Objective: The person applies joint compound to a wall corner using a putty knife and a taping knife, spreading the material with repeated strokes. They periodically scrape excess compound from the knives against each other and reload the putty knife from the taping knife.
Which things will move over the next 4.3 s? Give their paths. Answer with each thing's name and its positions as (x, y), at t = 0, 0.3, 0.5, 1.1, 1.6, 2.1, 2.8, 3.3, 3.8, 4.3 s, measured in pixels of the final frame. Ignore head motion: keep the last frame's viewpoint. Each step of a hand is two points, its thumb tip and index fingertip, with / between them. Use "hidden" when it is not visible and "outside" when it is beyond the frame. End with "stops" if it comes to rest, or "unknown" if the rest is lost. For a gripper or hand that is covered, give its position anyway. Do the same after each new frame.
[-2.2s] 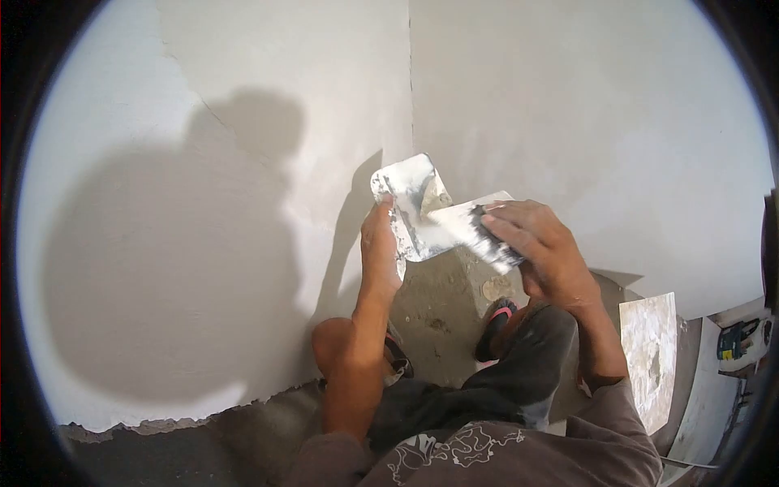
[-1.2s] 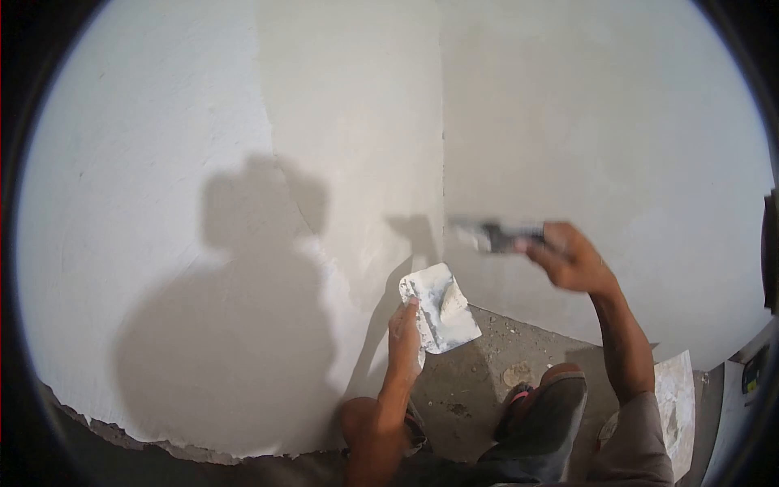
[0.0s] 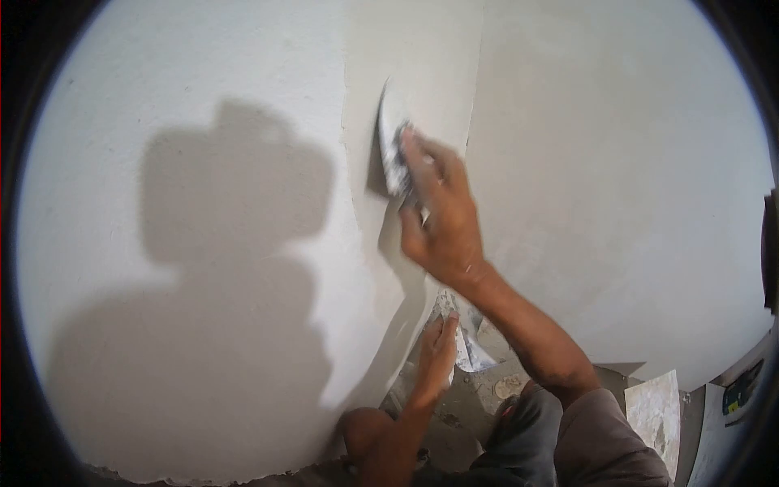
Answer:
dark metal putty blade: (396, 140) (405, 232) (492, 129) (410, 201) (515, 85) (440, 163) (512, 74) (494, 83) (511, 71) (468, 71)
right hand: (416, 201)/(408, 133) (426, 255)/(421, 203) (494, 134)/(487, 134) (439, 240)/(428, 181) (517, 92)/(507, 93) (461, 207)/(461, 146) (512, 75)/(506, 80) (509, 104)/(503, 89) (514, 71)/(506, 75) (482, 118)/(482, 61)

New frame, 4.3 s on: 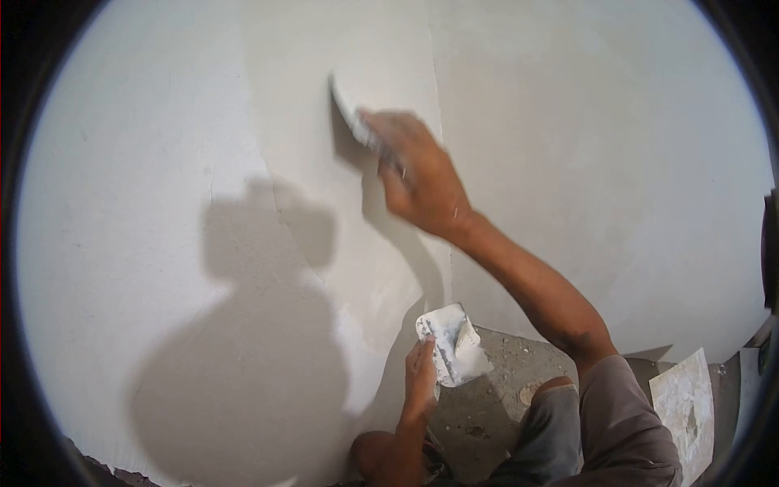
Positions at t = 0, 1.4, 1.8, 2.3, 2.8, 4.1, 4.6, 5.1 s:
dark metal putty blade: (362, 125) (357, 272) (453, 142) (435, 138) (343, 315) (336, 326) (519, 294) (547, 286)
right hand: (391, 161)/(366, 115) (402, 283)/(357, 259) (458, 148)/(457, 143) (437, 153)/(438, 143) (380, 318)/(345, 291) (365, 352)/(333, 314) (525, 310)/(514, 301) (557, 314)/(543, 307)

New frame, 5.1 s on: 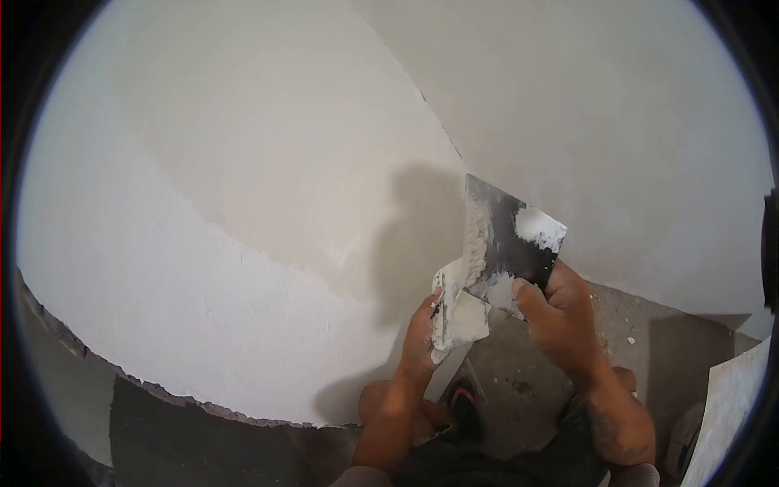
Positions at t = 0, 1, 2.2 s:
dark metal putty blade: (511, 243) (425, 306) (467, 266)
white compound-covered taping knife: (459, 310) (428, 314) (436, 298)
left hand: (436, 291)/(459, 286) (407, 293)/(432, 283) (409, 292)/(434, 282)
right hand: (522, 285)/(507, 272) (462, 331)/(409, 299) (469, 299)/(457, 268)

